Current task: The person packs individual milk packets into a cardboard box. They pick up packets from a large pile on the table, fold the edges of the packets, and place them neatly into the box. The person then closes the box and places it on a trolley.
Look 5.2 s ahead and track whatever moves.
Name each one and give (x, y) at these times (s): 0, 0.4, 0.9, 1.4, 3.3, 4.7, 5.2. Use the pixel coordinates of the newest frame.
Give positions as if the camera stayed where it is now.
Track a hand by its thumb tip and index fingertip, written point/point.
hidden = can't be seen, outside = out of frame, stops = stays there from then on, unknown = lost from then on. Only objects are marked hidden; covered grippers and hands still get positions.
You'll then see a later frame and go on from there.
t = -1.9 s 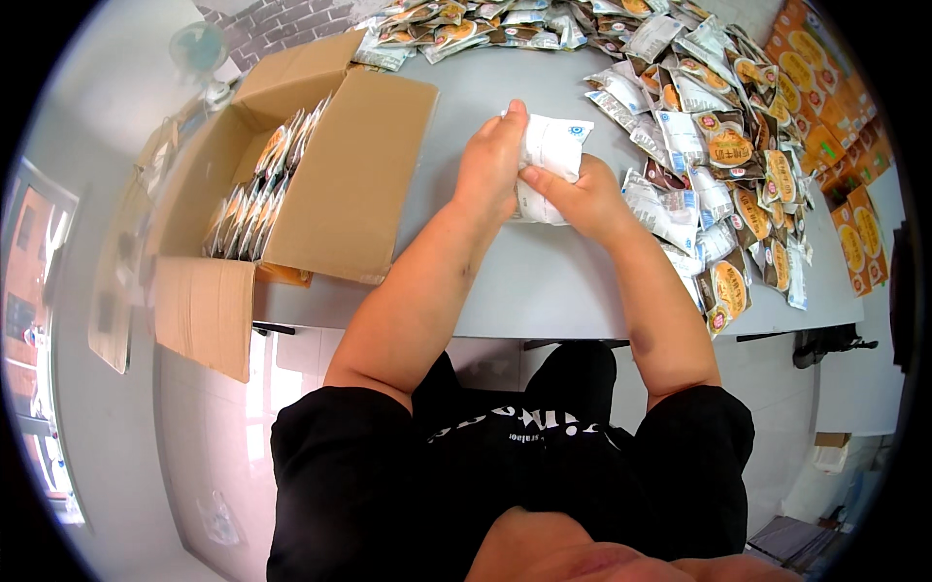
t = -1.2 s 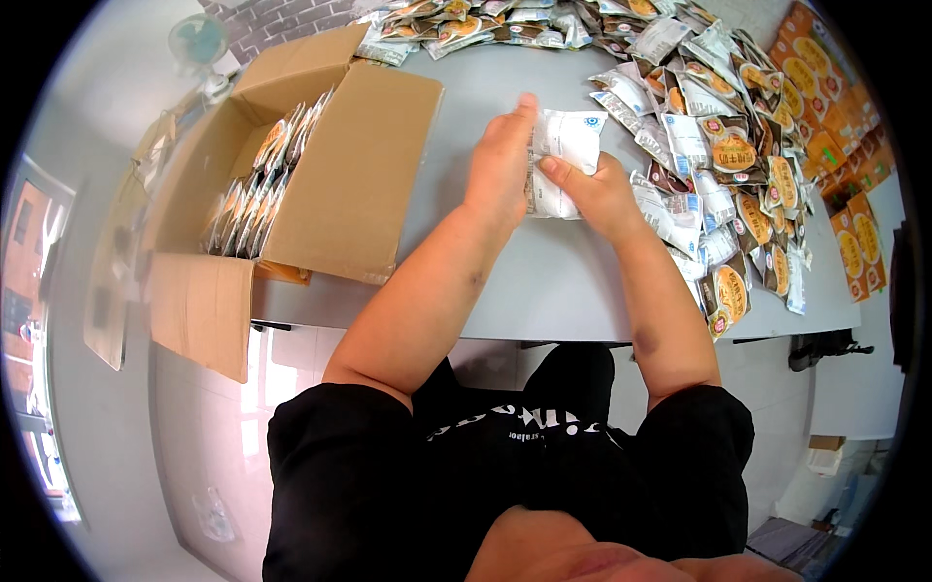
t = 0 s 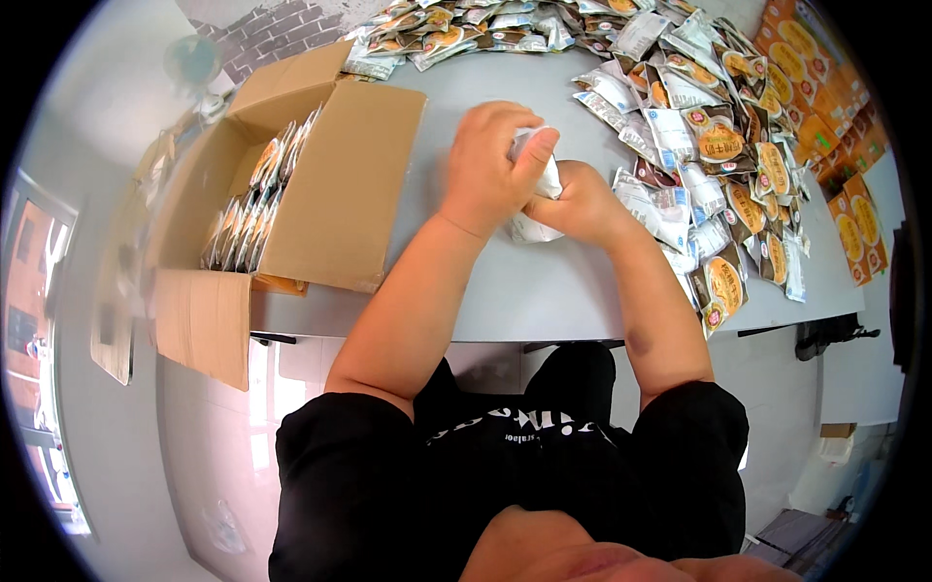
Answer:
white and brown milk packet: (537, 182) (519, 162) (551, 171) (564, 182) (558, 141) (552, 151) (571, 142)
left hand: (543, 125)/(519, 128) (473, 91)/(494, 131) (536, 120)/(538, 139) (573, 150)/(554, 170) (570, 140)/(561, 146) (540, 124)/(555, 123) (559, 134)/(572, 138)
right hand: (520, 204)/(520, 192) (551, 151)/(556, 168) (564, 122)/(551, 141) (569, 121)/(570, 147) (583, 115)/(558, 135) (573, 121)/(560, 125) (586, 120)/(577, 120)

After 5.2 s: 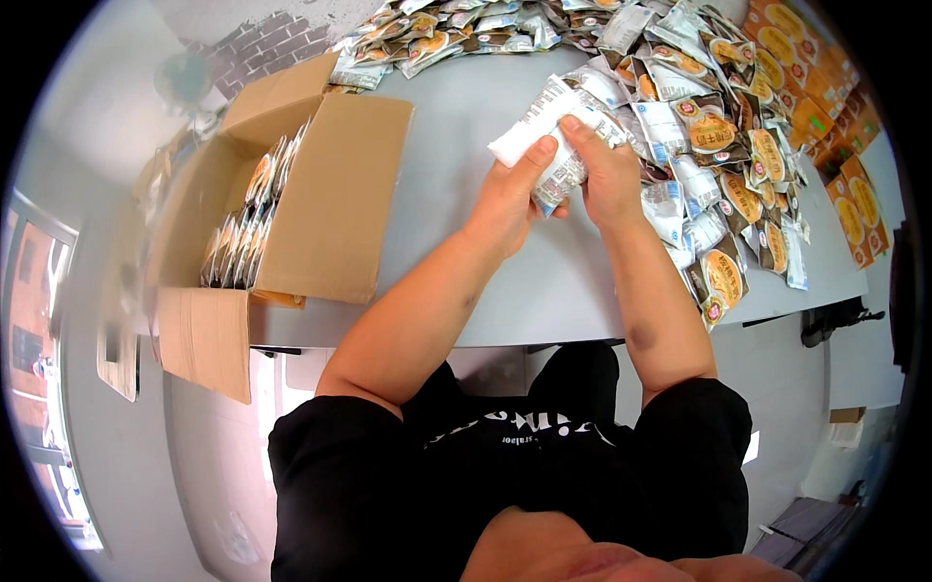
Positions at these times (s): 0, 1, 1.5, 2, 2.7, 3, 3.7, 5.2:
white and brown milk packet: (556, 143) (525, 137) (539, 164) (536, 125) (548, 158) (543, 168) (538, 165) (527, 147)
left hand: (544, 135)/(558, 138) (496, 109)/(515, 117) (530, 122)/(510, 140) (514, 114)/(527, 129) (539, 130)/(539, 140) (518, 118)/(532, 136) (498, 113)/(526, 140) (520, 128)/(543, 147)
right hand: (571, 119)/(562, 119) (592, 113)/(555, 133) (534, 159)/(529, 154) (537, 152)/(551, 129) (552, 125)/(552, 126) (548, 124)/(542, 135) (550, 124)/(535, 132) (570, 118)/(535, 109)

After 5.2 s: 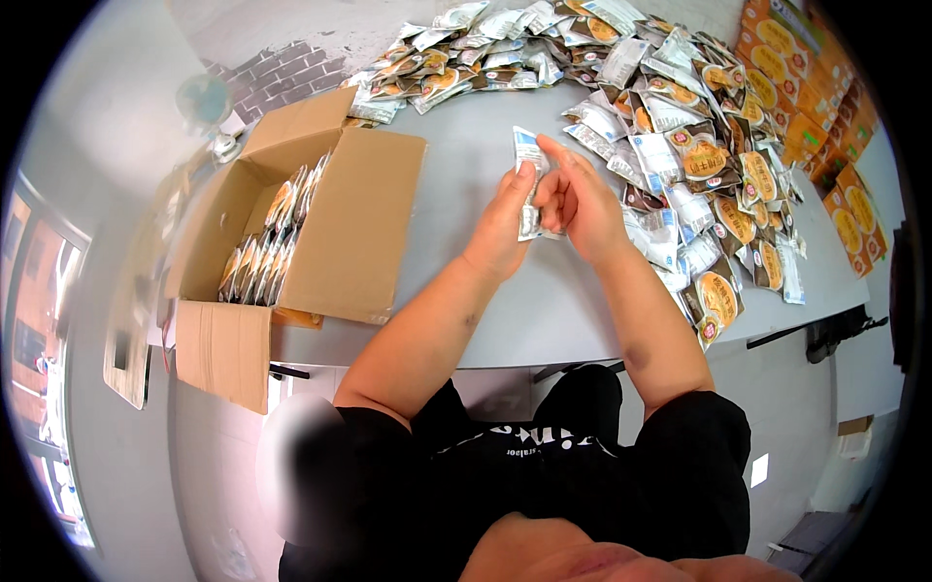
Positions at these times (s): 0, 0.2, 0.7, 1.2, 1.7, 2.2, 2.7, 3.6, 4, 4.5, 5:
white and brown milk packet: (533, 182) (547, 187) (529, 173) (528, 218) (519, 217) (526, 218) (522, 215) (511, 213) (510, 212) (507, 214) (500, 209)
left hand: (527, 165)/(548, 181) (553, 175)/(562, 185) (529, 175)/(537, 174) (515, 211)/(530, 196) (510, 210)/(522, 195) (516, 212)/(528, 195) (513, 208)/(520, 192) (495, 204)/(506, 188) (492, 203)/(506, 188) (489, 204)/(503, 189) (491, 205)/(500, 182)
right hand: (571, 155)/(540, 146) (579, 157)/(547, 146) (548, 175)/(529, 170) (681, 556)/(642, 575) (541, 562)/(504, 570) (520, 565)/(487, 567) (501, 572)/(471, 570) (415, 545)/(395, 531) (408, 534)/(391, 518) (469, 563)/(449, 547) outside

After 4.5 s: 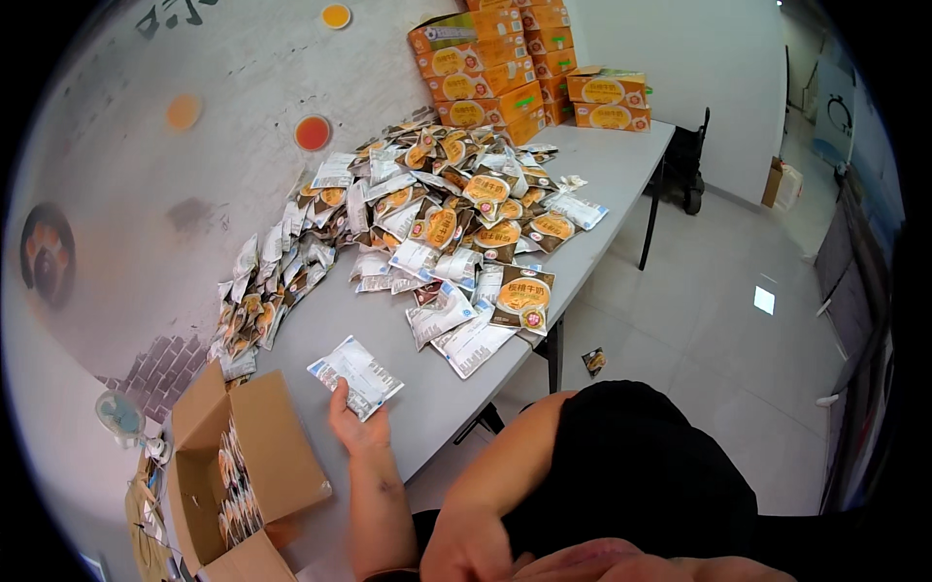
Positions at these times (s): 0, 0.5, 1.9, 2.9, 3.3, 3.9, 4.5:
white and brown milk packet: (355, 377) (347, 377) (363, 373) (369, 388) (182, 406) (210, 452) (218, 453)
left hand: (338, 379)/(342, 363) (339, 380)/(337, 360) (347, 364)/(358, 363) (373, 383)/(369, 371) (198, 409)/(187, 404) (217, 469)/(210, 467) (224, 469)/(218, 458)
right hand: outside (551, 539)/(526, 565) (347, 342)/(349, 351) (347, 333)/(349, 358) (352, 356)/(369, 365) (357, 364)/(377, 369) (354, 369)/(373, 374)

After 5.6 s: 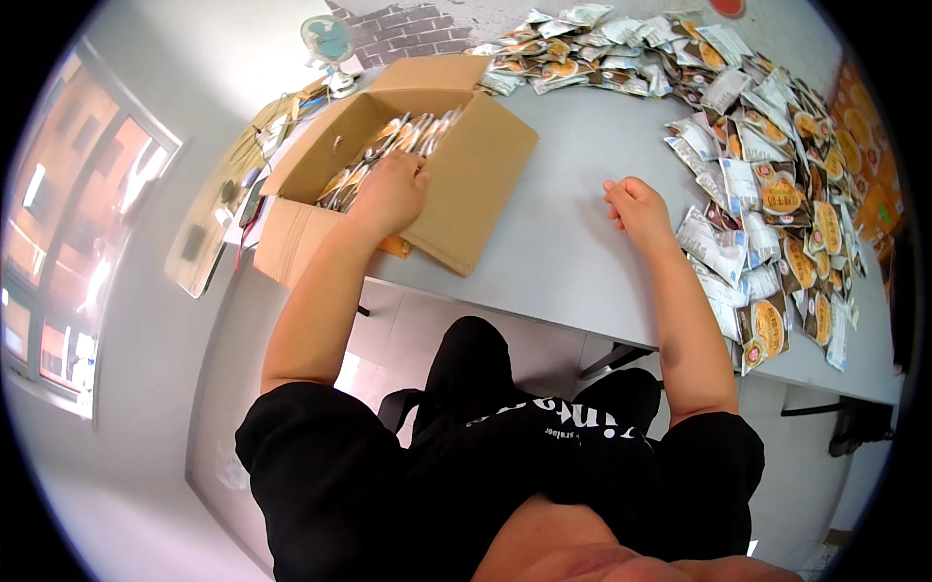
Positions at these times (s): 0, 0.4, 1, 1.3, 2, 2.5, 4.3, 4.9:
orange cardboard milk box: (400, 163) (416, 211) (415, 226) (416, 222) (418, 205) (417, 185) (423, 181) (415, 199)
left hand: (424, 172)/(421, 166) (380, 267)/(389, 248) (326, 311)/(306, 290) (351, 298)/(314, 272) (323, 277)/(319, 260) (320, 240)/(309, 221) (312, 175)/(332, 176) (373, 274)/(321, 204)
right hand: (606, 185)/(611, 204) (607, 188)/(610, 204) (560, 219)/(537, 176) (548, 223)/(521, 189) (539, 231)/(538, 173) (556, 215)/(565, 161) (540, 212)/(520, 179) (567, 206)/(560, 153)

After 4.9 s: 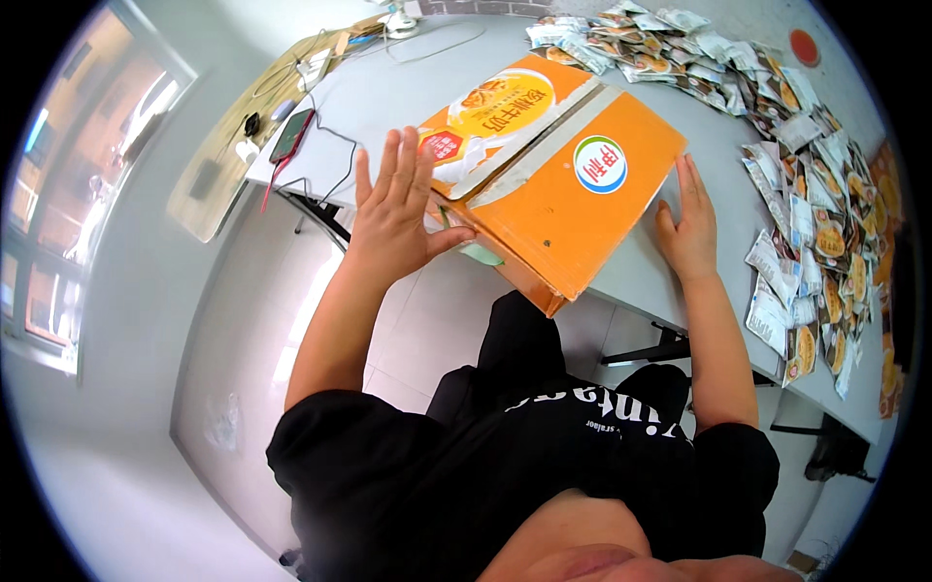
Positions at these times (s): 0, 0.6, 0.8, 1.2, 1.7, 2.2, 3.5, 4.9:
orange cardboard milk box: (539, 163) (541, 160) (541, 160) (541, 160) (541, 160) (541, 160) (579, 164) (794, 122)
left hand: (472, 238)/(430, 144) (460, 217)/(487, 135) (473, 228)/(522, 143) (564, 277)/(625, 162) (676, 274)/(739, 229) (686, 231)/(746, 203) (491, 151)/(495, 167) (741, 67)/(724, 85)
right hand: (670, 205)/(681, 155) (669, 201)/(681, 154) (662, 196)/(682, 156) (673, 228)/(733, 158) (600, 282)/(619, 166) (596, 250)/(594, 188) (672, 147)/(661, 149) (855, 184)/(832, 167)

